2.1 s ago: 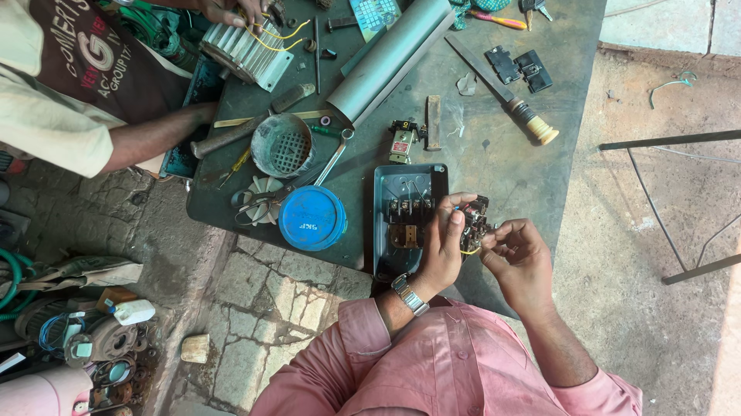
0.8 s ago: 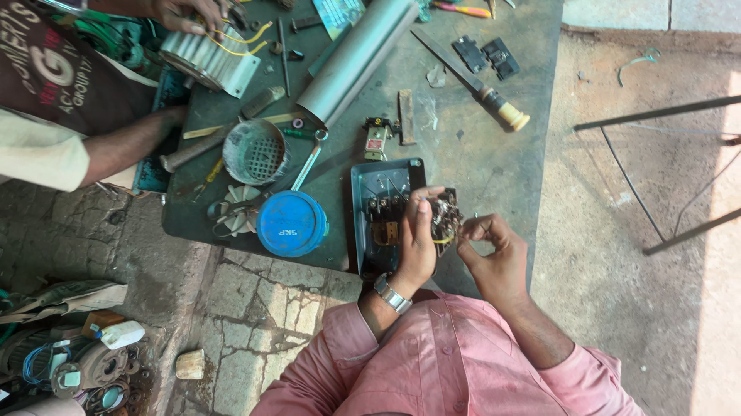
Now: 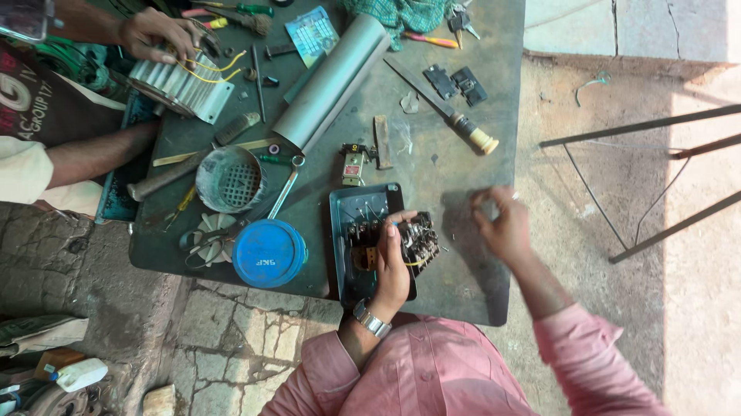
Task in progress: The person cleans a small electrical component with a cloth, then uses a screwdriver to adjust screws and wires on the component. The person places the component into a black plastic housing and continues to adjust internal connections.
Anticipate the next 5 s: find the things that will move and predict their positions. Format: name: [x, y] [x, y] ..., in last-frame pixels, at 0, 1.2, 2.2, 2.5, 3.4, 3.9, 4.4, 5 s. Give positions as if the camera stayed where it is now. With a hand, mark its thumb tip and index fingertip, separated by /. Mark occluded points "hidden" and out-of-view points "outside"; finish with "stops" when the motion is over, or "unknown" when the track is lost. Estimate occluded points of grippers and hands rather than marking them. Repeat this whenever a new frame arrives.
small electrical relay with yellow wire: [418, 239] [418, 236] [427, 245] [429, 245] [460, 213] [482, 213] [468, 209] [407, 248]
black plastic relay cover block: [469, 86] [468, 259] [443, 270] [442, 269] [473, 239] [488, 239] [460, 236] [395, 273]
left hand: [389, 227]/[412, 216] [377, 223]/[401, 201] [397, 241]/[414, 212] [401, 240]/[416, 212] [465, 241]/[446, 209] [457, 209]/[474, 211] [450, 234]/[441, 214] [384, 271]/[377, 242]
right hand: [478, 212]/[478, 202] [460, 280]/[480, 215] [437, 302]/[472, 214] [438, 298]/[462, 220] [469, 267]/[508, 198] [510, 204]/[493, 193] [493, 223]/[492, 194] [418, 155]/[423, 143]

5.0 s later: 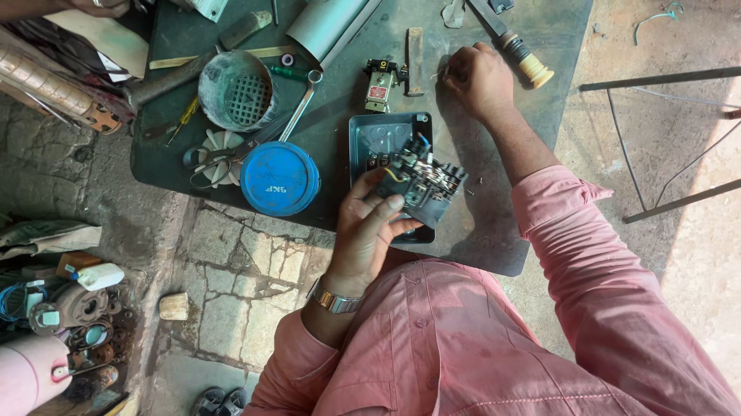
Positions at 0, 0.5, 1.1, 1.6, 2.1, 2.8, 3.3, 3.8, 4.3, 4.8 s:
small electrical relay with yellow wire: [425, 179] [451, 186] [456, 186] [457, 186] [457, 184] [419, 194] [447, 189] [465, 192] [461, 196] [462, 204]
black plastic relay cover block: [415, 201] [434, 203] [436, 200] [438, 199] [438, 198] [402, 212] [431, 202] [452, 203] [448, 206] [450, 211]
flat black notched cover plate: [500, 5] [500, 5] hidden hidden hidden hidden [486, 147] [485, 185] [479, 190] [506, 202]
left hand: [396, 200]/[392, 169] [421, 191]/[426, 166] [424, 181]/[439, 170] [424, 181]/[440, 173] [425, 181]/[440, 172] [387, 201]/[395, 179] [416, 188]/[424, 167] [439, 192]/[447, 169] [436, 193]/[444, 170] [439, 196]/[450, 176]
right hand: [449, 80]/[457, 67] [488, 117]/[485, 113] [507, 191]/[495, 188] [504, 195]/[487, 192] [511, 186]/[492, 185] outside [515, 148]/[515, 147] [502, 190]/[505, 187] [493, 215]/[499, 170] [512, 237]/[513, 145]

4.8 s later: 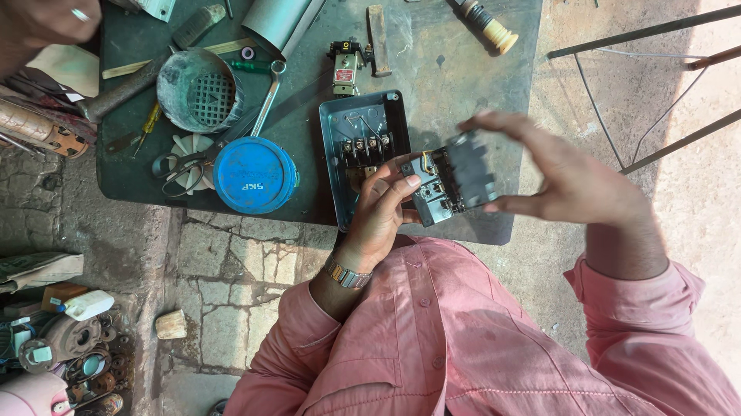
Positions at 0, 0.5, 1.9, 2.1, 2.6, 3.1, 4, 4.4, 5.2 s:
small electrical relay with yellow wire: [438, 183] [448, 184] [454, 193] [443, 180] [403, 154] [416, 159] [415, 162] [413, 157] [407, 155]
black plastic relay cover block: [427, 191] [435, 192] [442, 198] [431, 187] [394, 167] [411, 177] [410, 178] [405, 169] [399, 170]
flat black notched cover plate: [471, 171] [472, 182] [473, 190] [459, 174] [411, 140] [429, 148] [427, 145] [424, 140] [414, 142]
left hand: [414, 177]/[424, 156] [422, 177]/[431, 156] [430, 183]/[439, 161] [416, 177]/[422, 150] [379, 166]/[373, 134] [402, 172]/[401, 143] [405, 172]/[407, 147] [401, 165]/[404, 144] [381, 168]/[378, 139]
right hand: [489, 210]/[478, 115] [491, 224]/[487, 134] [477, 232]/[460, 146] [479, 214]/[481, 119] [457, 173]/[451, 162] [446, 190]/[447, 179] [428, 192]/[424, 176] [434, 196]/[424, 177] [451, 161]/[447, 151]

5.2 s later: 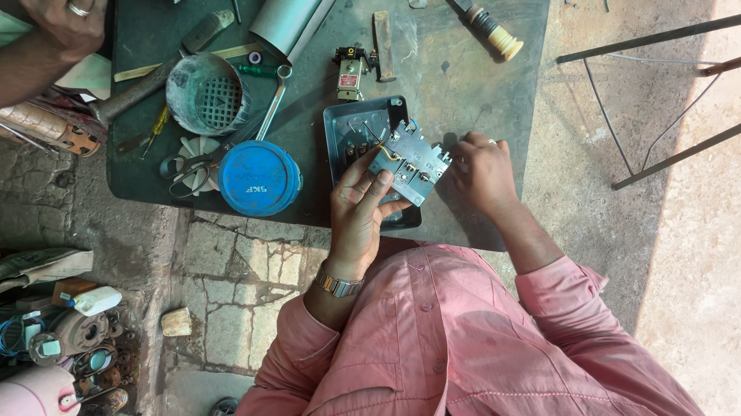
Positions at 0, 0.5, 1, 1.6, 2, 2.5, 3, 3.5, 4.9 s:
small electrical relay with yellow wire: [411, 162] [414, 160] [418, 162] [423, 161] [420, 161] [429, 167] [443, 186] [445, 188] [475, 175]
black plastic relay cover block: [403, 177] [408, 177] [412, 178] [416, 177] [413, 177] [420, 182] [435, 193] [438, 195] [465, 177]
flat black notched cover plate: [418, 149] [421, 147] [424, 149] [430, 147] [426, 147] [438, 155] [458, 178] [460, 182] [485, 174]
left hand: [385, 175]/[383, 146] [393, 173]/[391, 145] [397, 175]/[394, 148] [399, 175]/[394, 146] [395, 174]/[392, 145] [406, 177]/[403, 149] [422, 186]/[422, 157] [426, 190]/[424, 161] [470, 190]/[443, 158]
right hand: [455, 167]/[451, 157] [457, 180]/[457, 174] [450, 184]/[455, 176] [454, 170]/[472, 169] [472, 166]/[471, 158] [476, 145]/[476, 142] [452, 161]/[444, 146] [453, 167]/[445, 154] [479, 212]/[485, 149]

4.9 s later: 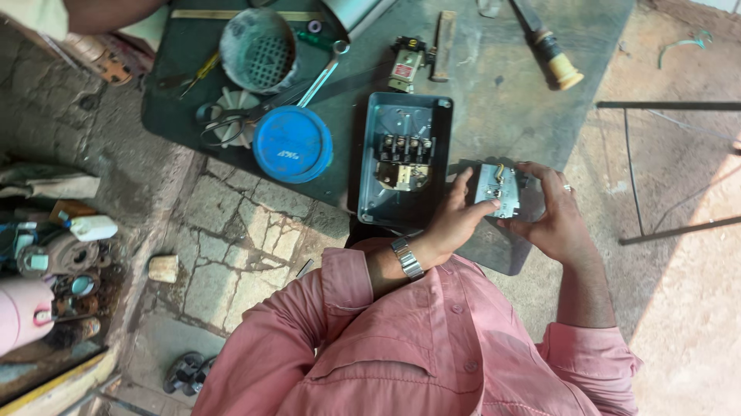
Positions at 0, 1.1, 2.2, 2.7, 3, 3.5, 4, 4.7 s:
small electrical relay with yellow wire: [499, 191] [504, 176] [504, 176] [504, 176] [504, 176] [504, 176] [503, 179] [474, 178]
black plastic relay cover block: [489, 191] [491, 174] [491, 174] [491, 174] [491, 174] [491, 174] [492, 183] [460, 178]
flat black notched cover plate: [509, 192] [516, 177] [516, 177] [516, 177] [516, 177] [516, 177] [515, 169] [490, 173]
yellow-handled screwdriver: [204, 70] [189, 74] [469, 225] [615, 191] [612, 187] [573, 178] [570, 179] [605, 204]
black housing box with terminals: [404, 161] [404, 161] [404, 161] [407, 149] [397, 149] [381, 142] stops
left hand: [497, 202]/[474, 167] [197, 98]/[187, 91] [450, 239]/[448, 213] [459, 228]/[442, 224] [437, 222]/[424, 219] [488, 178]/[476, 147] [497, 195]/[478, 165] [470, 190]/[465, 169]
right hand: [502, 225]/[523, 165] [525, 166]/[531, 152] [481, 229]/[475, 212] [598, 192]/[620, 184] [592, 186]/[622, 168] [547, 183]/[608, 150] [546, 186]/[602, 158] [586, 210]/[641, 176]

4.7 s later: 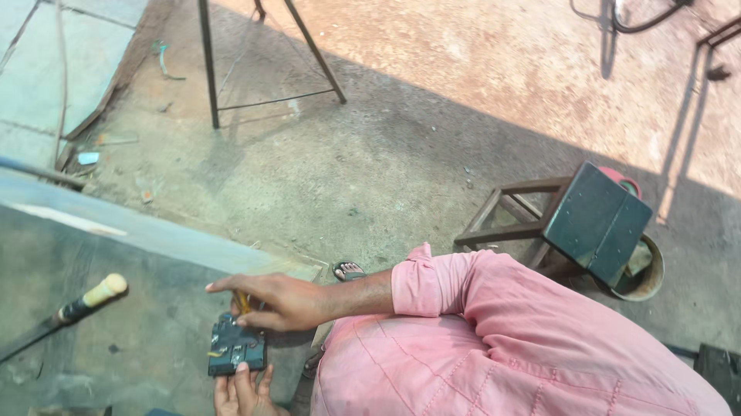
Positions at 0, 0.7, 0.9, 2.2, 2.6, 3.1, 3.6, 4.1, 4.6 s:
small electrical relay with yellow wire: [237, 346] [233, 330] [240, 356] [229, 361] stops
black plastic relay cover block: [236, 359] [232, 342] [242, 369] [231, 371] stops
flat black notched cover plate: [234, 329] [226, 314] [236, 343] [222, 350] stops
yellow-handled screwdriver: [242, 303] [234, 297] [225, 335] [197, 406] [190, 415] outside [195, 413] outside outside
left hand: [243, 367]/[224, 361] [239, 356]/[224, 349] [245, 381]/[224, 378] [229, 396]/[184, 403] [237, 394]/[184, 398] [262, 388]/[191, 396] [259, 390]/[186, 401] stops
right hand: [244, 326]/[210, 286] [242, 323]/[212, 273] [235, 353]/[208, 305] [207, 391]/[177, 401] [199, 404]/[170, 407] [200, 411]/outside [199, 400]/[172, 409] [207, 412]/outside [210, 408]/[184, 415]

